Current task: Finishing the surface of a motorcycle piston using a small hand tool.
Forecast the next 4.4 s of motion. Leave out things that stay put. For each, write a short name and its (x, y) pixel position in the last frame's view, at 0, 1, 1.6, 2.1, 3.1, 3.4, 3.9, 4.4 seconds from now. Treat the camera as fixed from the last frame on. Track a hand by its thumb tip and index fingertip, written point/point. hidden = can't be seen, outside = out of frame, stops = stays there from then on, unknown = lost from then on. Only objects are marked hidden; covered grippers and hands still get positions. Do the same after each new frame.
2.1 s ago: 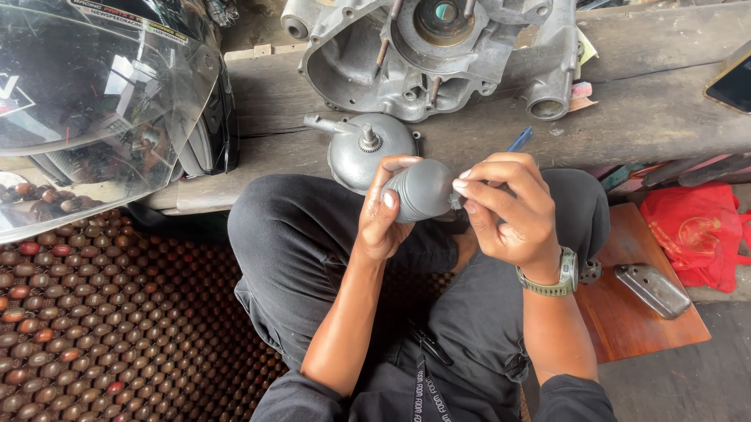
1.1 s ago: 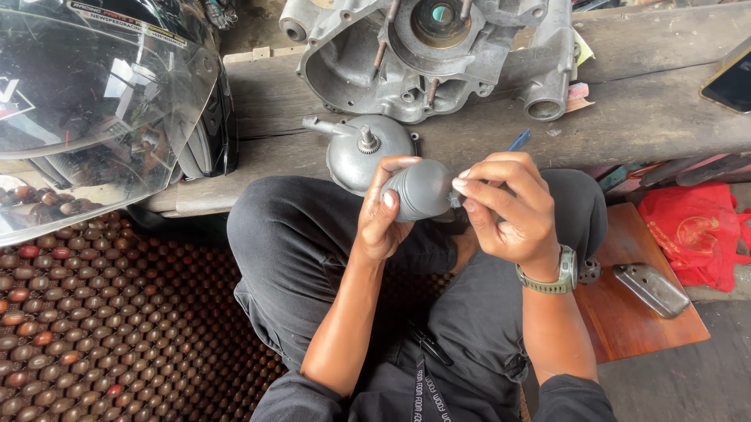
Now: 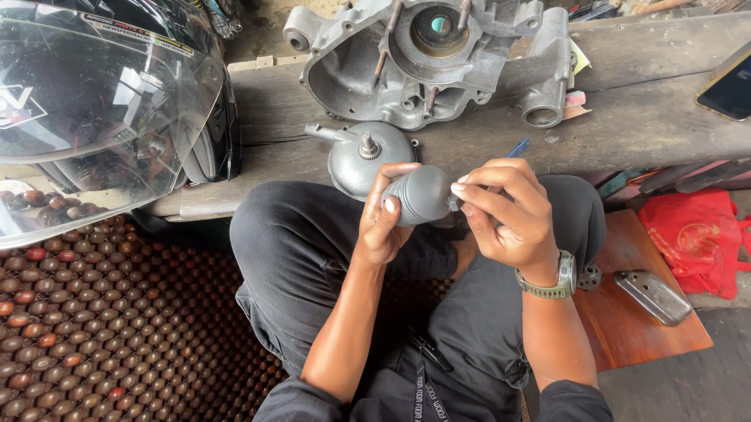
grey metal piston: (420, 195) (424, 197) (434, 211) (430, 204) (439, 218) (434, 214) (436, 217) (430, 210)
left hand: (390, 199)/(415, 166) (395, 200)/(418, 164) (404, 211)/(426, 178) (399, 205)/(426, 174) (414, 208)/(441, 186) (407, 203)/(438, 185) (415, 200)/(442, 180) (414, 203)/(428, 177)
right hand: (463, 193)/(453, 188) (467, 188)/(457, 181) (470, 181)/(461, 174) (467, 185)/(456, 181) (470, 182)/(458, 176) (467, 183)/(453, 180) (464, 183)/(452, 180) (467, 179)/(454, 174)

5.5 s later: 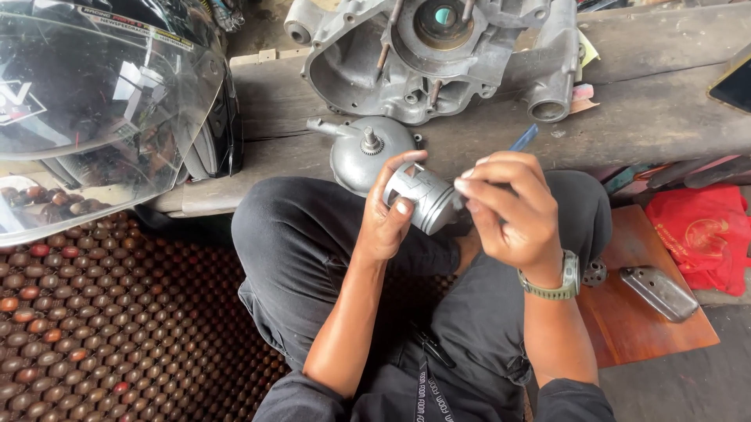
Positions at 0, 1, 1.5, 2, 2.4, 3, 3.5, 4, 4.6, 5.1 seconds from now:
blue-handled small hand tool: (522, 141) (522, 144) (547, 141) (514, 161) (519, 166) (551, 147) (533, 157) (552, 148) (535, 149) (536, 153)
right hand: (467, 190)/(456, 184) (464, 189)/(451, 187) (484, 174)/(472, 165) (451, 210)/(430, 214) (451, 216)/(429, 217) (470, 189)/(461, 182) (460, 210)/(447, 206) (476, 193)/(463, 178) (465, 199)/(452, 192) (463, 195)/(449, 187)

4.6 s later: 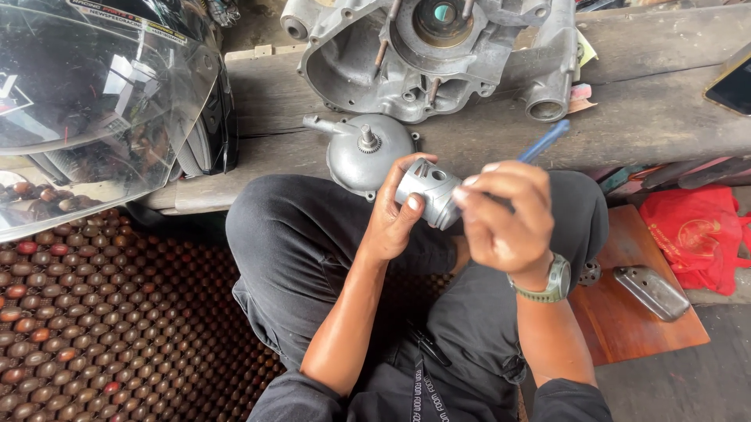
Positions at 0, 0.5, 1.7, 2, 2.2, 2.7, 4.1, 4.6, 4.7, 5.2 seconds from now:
blue-handled small hand tool: (536, 148) (537, 151) (523, 153) (513, 158) (526, 148) (517, 153) (535, 148) (533, 151) (526, 156) (541, 148)
left hand: (415, 198)/(431, 155) (406, 192)/(428, 154) (395, 190)/(425, 157) (391, 189)/(421, 157) (396, 192)/(421, 157) (409, 190)/(423, 157) (428, 204)/(425, 160) (426, 201)/(422, 162) (424, 198)/(422, 161) (420, 200)/(420, 162)
right hand: (466, 198)/(453, 191) (464, 194)/(449, 185) (453, 197)/(438, 188) (445, 202)/(425, 196) (462, 181)/(446, 169) (450, 197)/(434, 187) (462, 192)/(450, 176) (460, 198)/(447, 181) (454, 205)/(439, 191) (464, 189)/(453, 171)

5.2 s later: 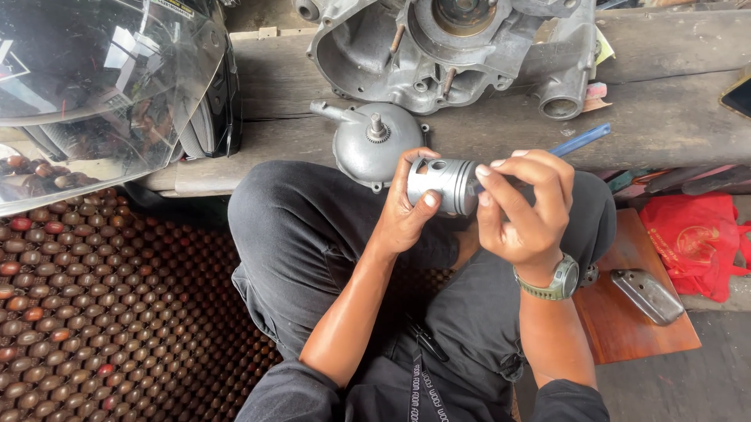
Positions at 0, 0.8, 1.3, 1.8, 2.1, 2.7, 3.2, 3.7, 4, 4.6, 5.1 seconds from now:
grey metal piston: (442, 186) (437, 184) (436, 184) (439, 184) (444, 188) (436, 186) (434, 189) (432, 186) (430, 186) (435, 184) (428, 182)
blue-handled small hand tool: (570, 145) (551, 153) (561, 150) (550, 156) (581, 143) (497, 195) (579, 164) (581, 160) (583, 164) (536, 175) (517, 190)
left hand: (434, 194)/(435, 154) (429, 192)/(430, 155) (426, 193)/(427, 155) (437, 200)/(427, 161) (441, 208)/(429, 163) (409, 179)/(429, 157) (404, 183)/(430, 160) (398, 182)/(428, 158) (397, 181)/(426, 158) (400, 175)/(428, 156) (389, 174)/(420, 153)
right hand: (484, 185)/(473, 165) (469, 204)/(455, 185) (478, 195)/(465, 177) (464, 213)/(452, 195) (495, 198)/(487, 174) (422, 248)/(412, 245) (481, 216)/(473, 203) (483, 204)/(477, 195) (489, 206)/(483, 198) (445, 226)/(436, 223) (431, 245)/(421, 241)

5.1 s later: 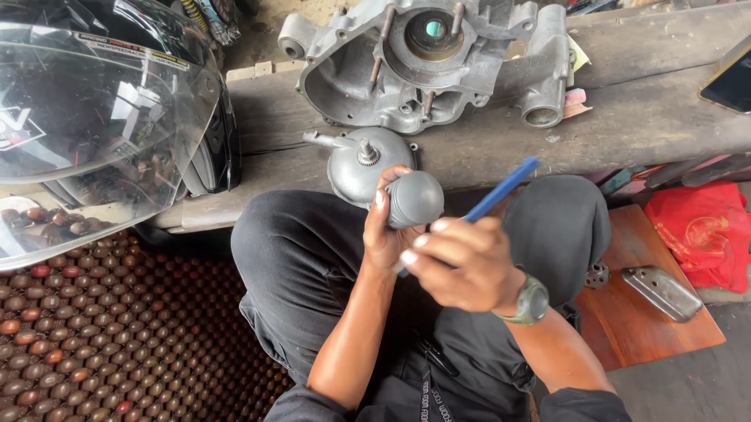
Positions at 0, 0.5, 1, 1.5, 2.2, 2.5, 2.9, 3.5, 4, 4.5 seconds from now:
blue-handled small hand tool: (489, 200) (552, 166) (524, 177) (492, 199) (505, 182) (503, 182) (513, 176) (515, 175) (514, 171) (523, 167)
right hand: (415, 259)/(405, 255) (470, 203)/(465, 191) (439, 218)/(435, 215) (418, 244)/(407, 247) (431, 228)/(419, 225) (435, 226)/(422, 223) (440, 221)/(429, 218) (446, 222)/(432, 217) (442, 218)/(432, 209) (455, 206)/(444, 195)

